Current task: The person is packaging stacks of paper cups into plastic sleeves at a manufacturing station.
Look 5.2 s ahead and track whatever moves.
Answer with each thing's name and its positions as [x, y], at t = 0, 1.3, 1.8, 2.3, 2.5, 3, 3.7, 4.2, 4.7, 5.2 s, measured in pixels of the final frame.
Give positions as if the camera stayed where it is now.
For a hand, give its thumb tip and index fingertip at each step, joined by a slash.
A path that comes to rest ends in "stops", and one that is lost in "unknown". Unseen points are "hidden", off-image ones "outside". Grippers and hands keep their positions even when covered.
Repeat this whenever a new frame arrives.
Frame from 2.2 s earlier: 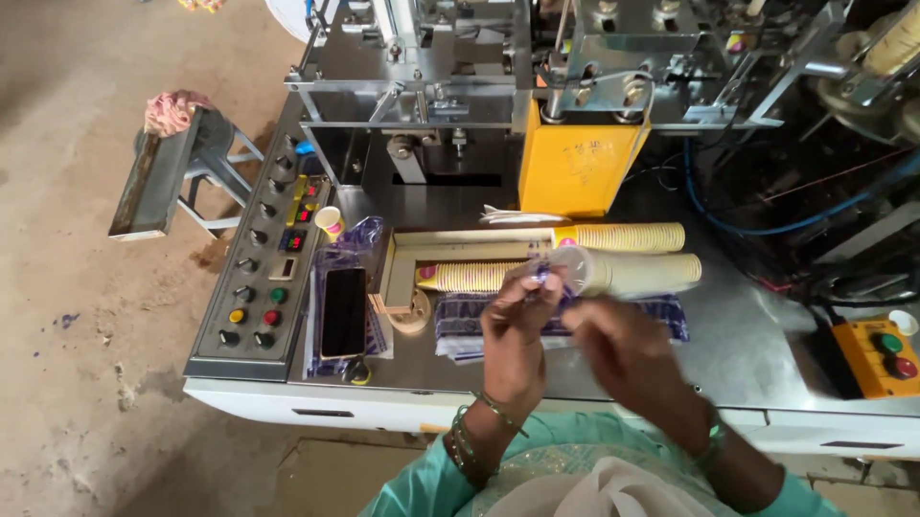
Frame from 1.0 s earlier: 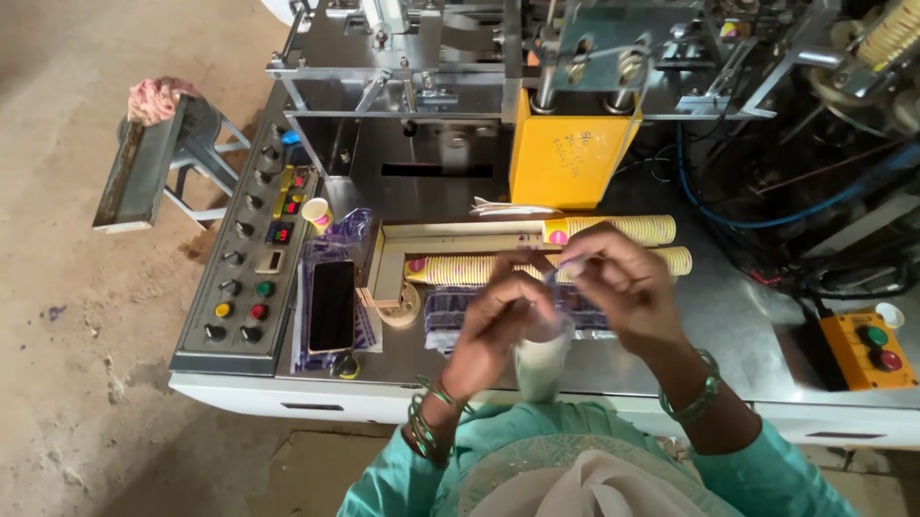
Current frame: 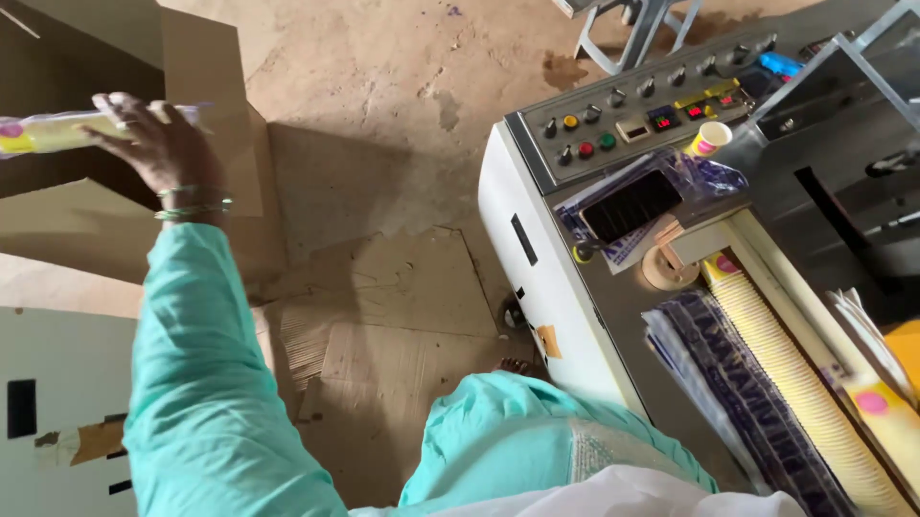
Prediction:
stack of yellow paper cups: hidden [753, 267] [753, 267] [761, 259] [774, 262] [780, 269] [791, 283] stops
long stack of yellow paper cups: [798, 388] [857, 503] [899, 490] [916, 433] outside outside outside stops
left hand: [208, 124]/[179, 112] [835, 474]/[870, 464] [874, 460]/[909, 454] [784, 317]/[805, 319] [815, 337]/[838, 329] [825, 362]/[843, 344] [715, 402]/[721, 397] [743, 405]/[745, 398] [713, 395]/[720, 384] [768, 357]/[771, 353]

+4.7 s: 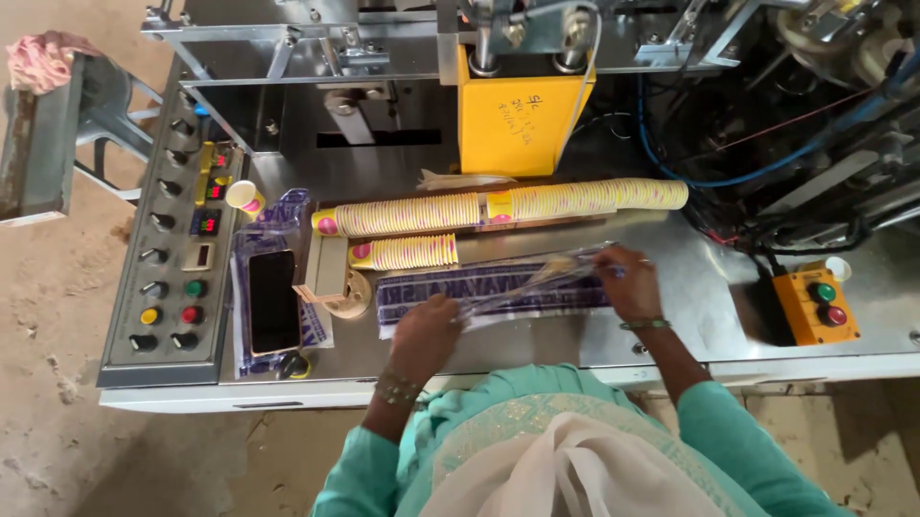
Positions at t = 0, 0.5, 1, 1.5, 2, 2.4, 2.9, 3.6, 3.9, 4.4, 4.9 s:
stack of yellow paper cups: [398, 215] [398, 215] [398, 215] [398, 215] [398, 215] [398, 215] [398, 215] [416, 215] [440, 252] [477, 270] [505, 302]
clear plastic sleeve with purple print: [510, 287] [503, 289] [454, 234] [491, 302] [501, 330] [520, 329] [510, 332] [409, 263] [408, 282] [432, 251] [462, 168]
left hand: [464, 323]/[457, 313] [419, 312]/[421, 302] [344, 262]/[342, 248] [479, 323]/[481, 308] [487, 325]/[488, 321] [505, 322]/[487, 328] [504, 304]/[505, 293] [377, 239]/[358, 235] [398, 242]/[400, 245] [412, 155]/[416, 135] [487, 274]/[501, 250]
right hand: [598, 267]/[597, 259] [605, 280]/[615, 259] [608, 269]/[622, 254] [514, 294]/[500, 257] [527, 304]/[513, 265] [521, 307]/[528, 285] [516, 305]/[525, 308] [470, 219]/[486, 208] [482, 297]/[497, 236] [469, 237]/[458, 168] [518, 297]/[497, 264]

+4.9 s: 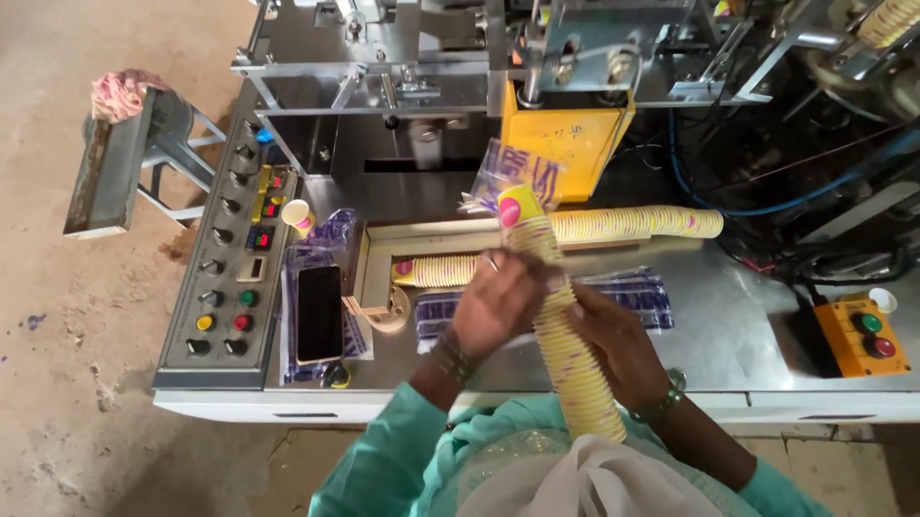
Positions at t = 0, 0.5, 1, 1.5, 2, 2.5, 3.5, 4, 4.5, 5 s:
stack of yellow paper cups: [561, 319] [546, 300] [577, 327] [621, 367] [784, 267] [569, 356] [592, 359] [595, 359] [461, 312] outside
long stack of yellow paper cups: [627, 224] [627, 224] [627, 224] [627, 224] [627, 224] [627, 224] [627, 224] [627, 224] [605, 226] [467, 195]
clear plastic sleeve with purple print: [520, 194] [534, 285] [673, 337] [624, 316] [758, 261] [570, 330] [582, 331] [594, 335] [461, 306] outside
left hand: [540, 293]/[558, 270] [601, 351]/[605, 335] [663, 403]/[664, 293] [633, 310]/[637, 284] [556, 271]/[573, 258] [600, 293]/[594, 275] [575, 261]/[571, 232] [605, 288]/[612, 276] [491, 389]/[466, 368] outside
right hand: [571, 315]/[547, 285] [611, 371]/[611, 319] [652, 338]/[653, 309] [721, 334]/[701, 330] [602, 310]/[595, 304] [620, 255]/[626, 281] [601, 271]/[618, 247] [653, 222]/[658, 215] [684, 216]/[710, 201] [577, 209]/[581, 194]

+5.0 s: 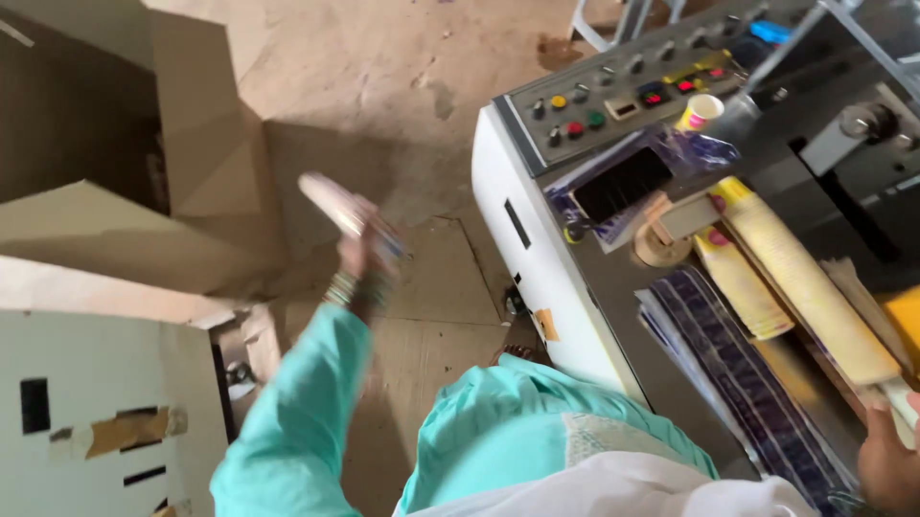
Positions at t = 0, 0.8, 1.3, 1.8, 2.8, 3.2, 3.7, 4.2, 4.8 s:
long stack of yellow paper cups: [808, 280] [766, 289] [766, 289] [766, 289] [767, 270] [785, 268] [787, 276] stops
short stack of yellow paper cups: [743, 284] [724, 289] [777, 336] outside [906, 430] [910, 453] [900, 462] stops
left hand: [361, 214]/[368, 209] [654, 358]/[663, 355] [672, 378]/[688, 381] [711, 377]/[726, 382] [810, 353]/[823, 336] [808, 356]/[825, 343] [692, 367]/[691, 362] [684, 368]/[687, 357] [685, 370]/[693, 363]
right hand: [880, 418]/[906, 415] [723, 343]/[750, 342] [778, 400]/[791, 391] outside [804, 367]/[855, 349] [849, 420]/[907, 409] [752, 513]/outside outside outside

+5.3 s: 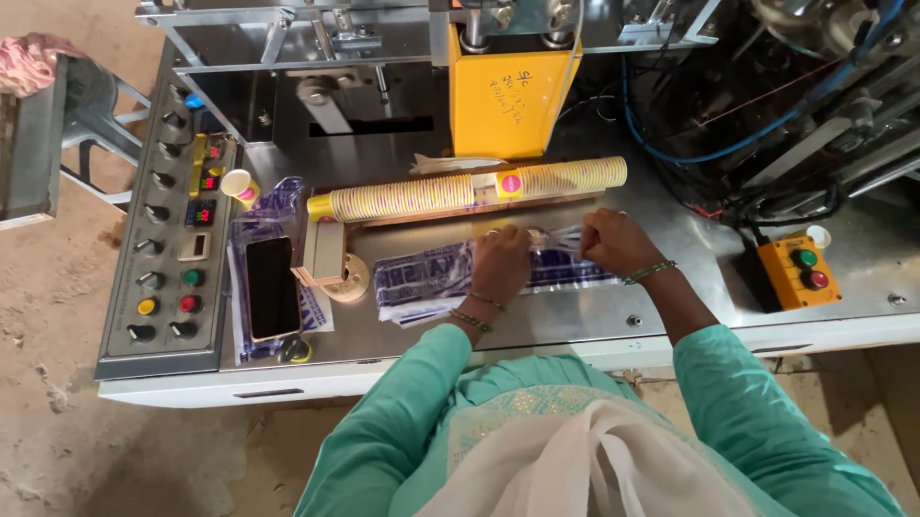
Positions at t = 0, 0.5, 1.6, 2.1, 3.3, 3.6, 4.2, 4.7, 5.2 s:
clear plastic sleeve with purple print: [539, 256] [512, 255] [518, 256] [489, 260] [555, 271] [546, 274] [558, 285] [558, 287] [507, 306]
left hand: [532, 251]/[530, 243] [436, 247]/[440, 243] [488, 129]/[468, 95] [484, 296]/[452, 238] [505, 277]/[508, 287] [517, 284]/[504, 248] [527, 285]/[503, 234] [511, 272]/[503, 278] [508, 272]/[499, 245]
right hand: [582, 250]/[592, 246] [609, 218]/[615, 210] [541, 281]/[558, 254] [541, 283]/[546, 276] [573, 247]/[598, 187] [553, 252]/[541, 232] [551, 216]/[548, 206] [566, 215]/[574, 189] [527, 267]/[531, 272]

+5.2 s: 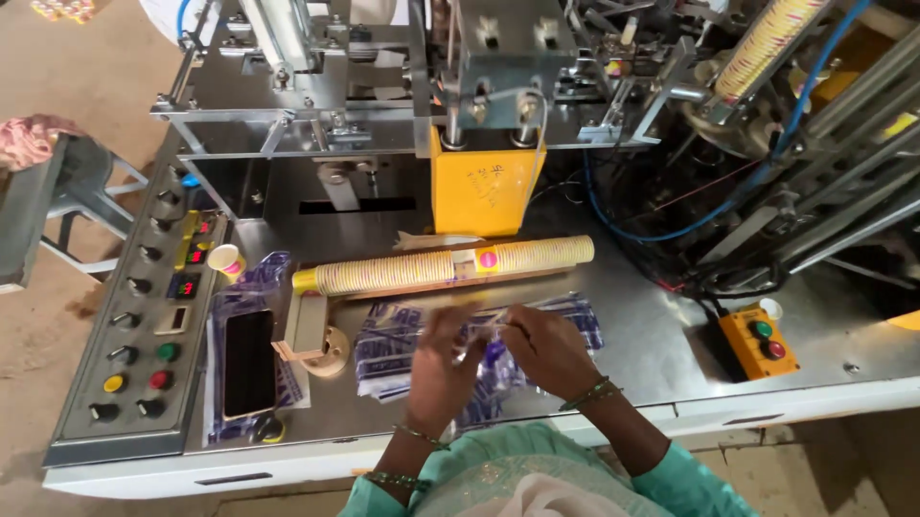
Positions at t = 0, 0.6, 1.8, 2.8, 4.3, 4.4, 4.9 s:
long stack of yellow paper cups: [375, 273] [375, 273] [455, 308] [480, 358] hidden hidden [649, 333]
clear plastic sleeve with purple print: [489, 366] [439, 364] [432, 358] [371, 308] [497, 366] [508, 368] [635, 342]
left hand: [489, 333]/[480, 309] [373, 303]/[373, 306] [434, 293]/[446, 286] [402, 218]/[412, 208] [517, 367]/[495, 313] [513, 362]/[499, 322] [434, 297]/[456, 283]
right hand: [507, 329]/[511, 334] [463, 306]/[476, 312] [433, 276]/[416, 209] [465, 327]/[440, 274] [514, 392]/[517, 416] [537, 392]/[510, 385] [521, 283]/[504, 288]

